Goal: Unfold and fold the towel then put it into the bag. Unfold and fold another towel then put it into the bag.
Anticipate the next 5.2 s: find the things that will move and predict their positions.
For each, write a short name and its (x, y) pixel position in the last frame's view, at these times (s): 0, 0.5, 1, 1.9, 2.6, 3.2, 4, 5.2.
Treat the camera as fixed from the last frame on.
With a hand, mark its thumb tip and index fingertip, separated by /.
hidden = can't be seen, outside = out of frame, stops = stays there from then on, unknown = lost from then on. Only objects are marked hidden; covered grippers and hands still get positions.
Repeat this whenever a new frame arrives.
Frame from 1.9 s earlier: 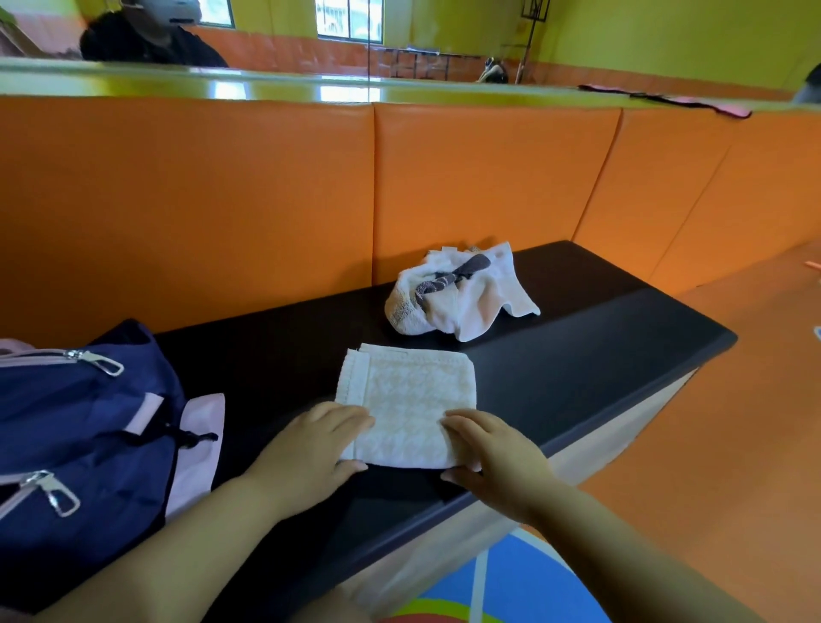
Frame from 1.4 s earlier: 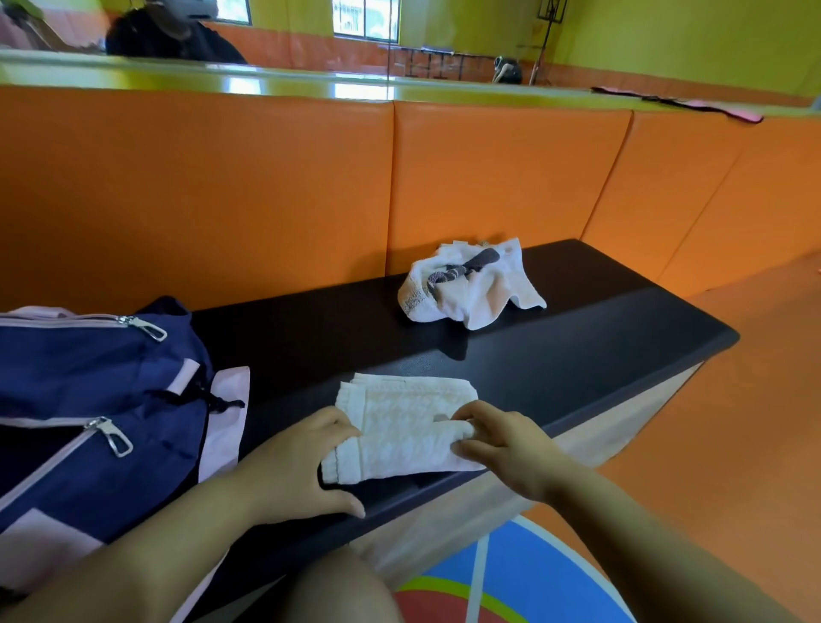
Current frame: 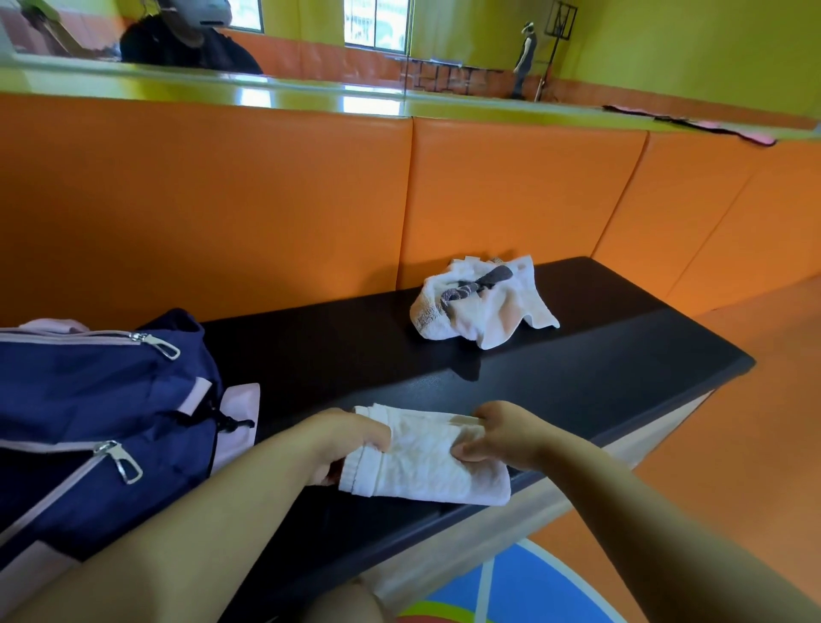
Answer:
white diamond-patterned towel: (426, 455) (407, 485) (254, 447) outside outside outside outside hidden
left hand: (385, 453)/(386, 443) (367, 490)/(379, 445) (63, 547)/(82, 489) outside outside outside outside (398, 363)/(396, 356)
right hand: (453, 448)/(461, 431) (420, 529)/(416, 446) (276, 474)/(276, 396) outside outside outside outside (468, 335)/(486, 311)

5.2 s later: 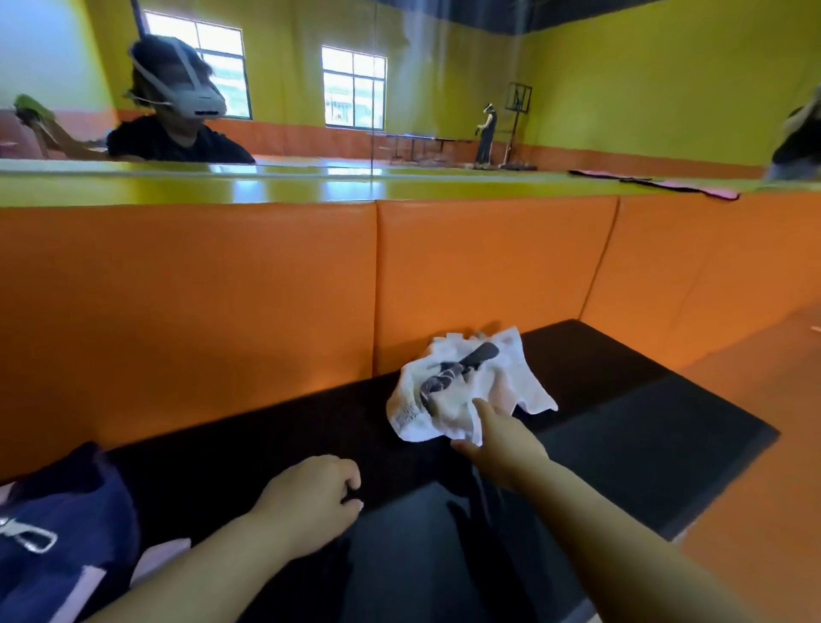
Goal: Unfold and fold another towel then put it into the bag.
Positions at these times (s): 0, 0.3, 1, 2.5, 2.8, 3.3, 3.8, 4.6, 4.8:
white towel with black lettered stripe: (464, 385) (465, 391) (432, 516) (398, 542) (393, 491) (389, 492) (320, 511) (298, 544) (320, 547)
left hand: (369, 492)/(367, 480) (399, 453)/(387, 439) (349, 549)/(334, 516) (214, 509)/(180, 442) (149, 371)/(99, 323) (70, 334)/(72, 289) outside outside outside
right hand: (454, 438)/(472, 404) (463, 453)/(458, 454) (517, 569)/(492, 552) (543, 479)/(541, 484) (572, 389)/(553, 376) (603, 282)/(596, 216) (586, 276)/(568, 252) (640, 281)/(624, 265) (672, 252)/(692, 261)

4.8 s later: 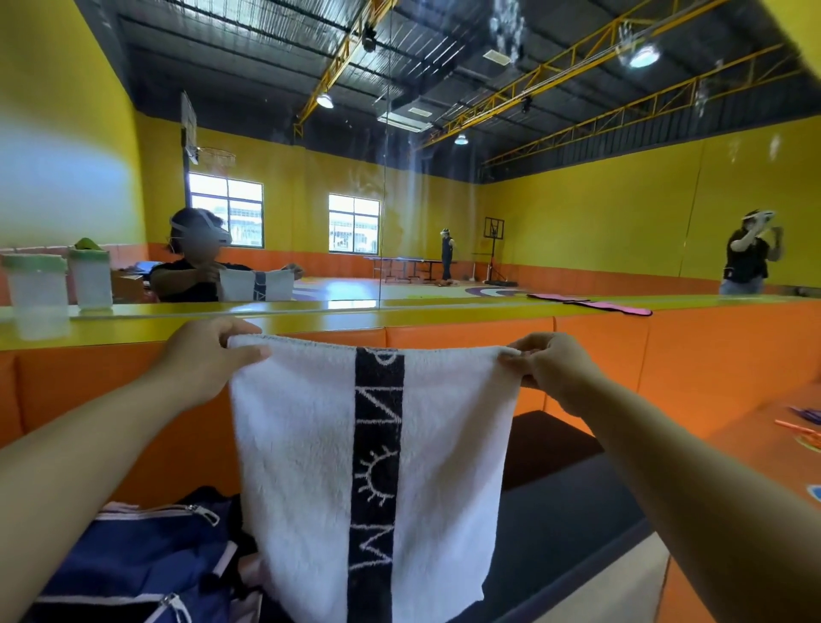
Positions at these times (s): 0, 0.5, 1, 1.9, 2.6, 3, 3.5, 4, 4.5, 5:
white towel with black lettered stripe: (375, 480) (408, 481) (405, 498) (398, 417) (403, 606) outside outside outside (388, 607) (391, 610)
left hand: (270, 345)/(262, 329) (269, 353)/(268, 344) (238, 302)/(241, 315) (279, 447)/(284, 420) (271, 603)/(274, 609) (299, 612)/(283, 622) (316, 572)/(306, 551) (322, 575)/(313, 560) (324, 523)/(308, 529) (324, 542)/(318, 543)
right hand: (500, 356)/(503, 359) (534, 341)/(546, 339) (586, 305)/(589, 337) (510, 401)/(511, 401) (541, 588)/(531, 590) (506, 587)/(504, 602) (470, 565)/(473, 541) (459, 544)/(461, 541) (454, 517)/(459, 519) (453, 529)/(459, 527)

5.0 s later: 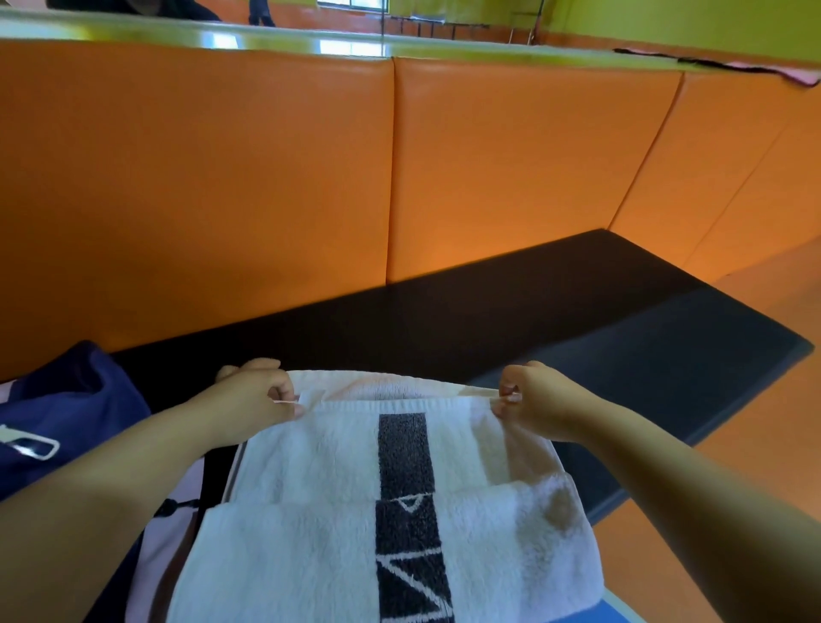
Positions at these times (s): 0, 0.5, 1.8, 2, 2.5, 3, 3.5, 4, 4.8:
white towel with black lettered stripe: (400, 501) (403, 505) outside hidden hidden (444, 418) (433, 421) (431, 603) (415, 485)
right hand: (492, 400)/(501, 397) (500, 389)/(511, 385) outside unknown

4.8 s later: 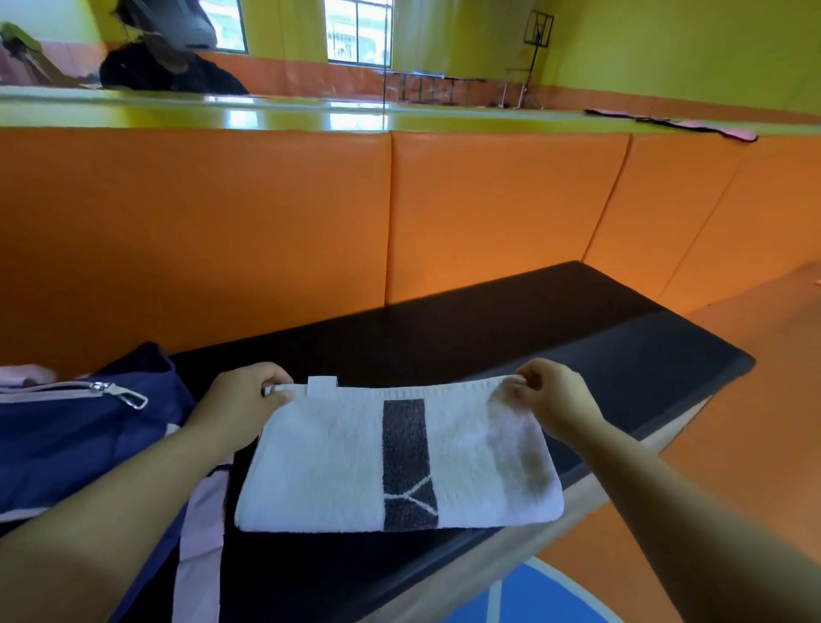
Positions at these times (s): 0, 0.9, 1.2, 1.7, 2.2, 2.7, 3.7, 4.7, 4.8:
white towel with black lettered stripe: (404, 457) (398, 453) (399, 444) (409, 461) (409, 472) (421, 472) (433, 437) (423, 474) (424, 467)
left hand: (287, 389)/(295, 389) (329, 429)/(339, 405) (340, 473)/(339, 434) (336, 531)/(348, 502) (320, 596)/(340, 513) (382, 491)/(377, 445) (404, 416)/(384, 384) (399, 470)/(378, 452) (404, 445)/(378, 437)
right hand: (510, 378)/(516, 385) (422, 455)/(432, 461) (468, 427)/(451, 395) (441, 590)/(408, 510) (446, 541)/(424, 527) (488, 433)/(467, 447) (482, 406)/(506, 409) (453, 472)/(456, 441) (450, 447)/(465, 412)

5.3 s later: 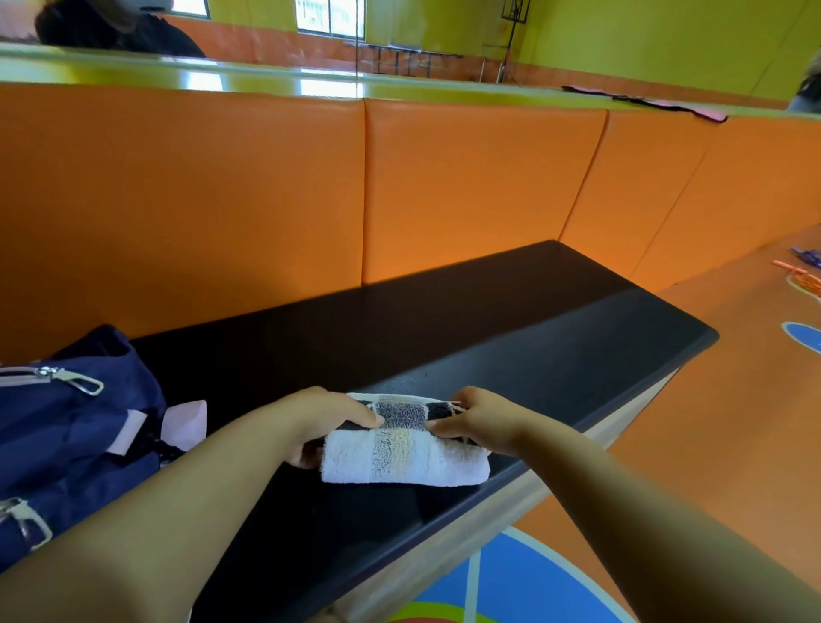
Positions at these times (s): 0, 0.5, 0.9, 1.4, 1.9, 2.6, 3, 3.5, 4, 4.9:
white towel with black lettered stripe: (404, 441) (406, 466) (278, 527) outside outside outside outside outside outside outside
left hand: (383, 434)/(366, 431) (371, 505)/(362, 441) (240, 585)/(237, 473) outside outside outside outside outside outside outside
right hand: (424, 425)/(447, 428) (441, 533)/(436, 410) (328, 566)/(293, 435) outside outside outside outside outside outside outside

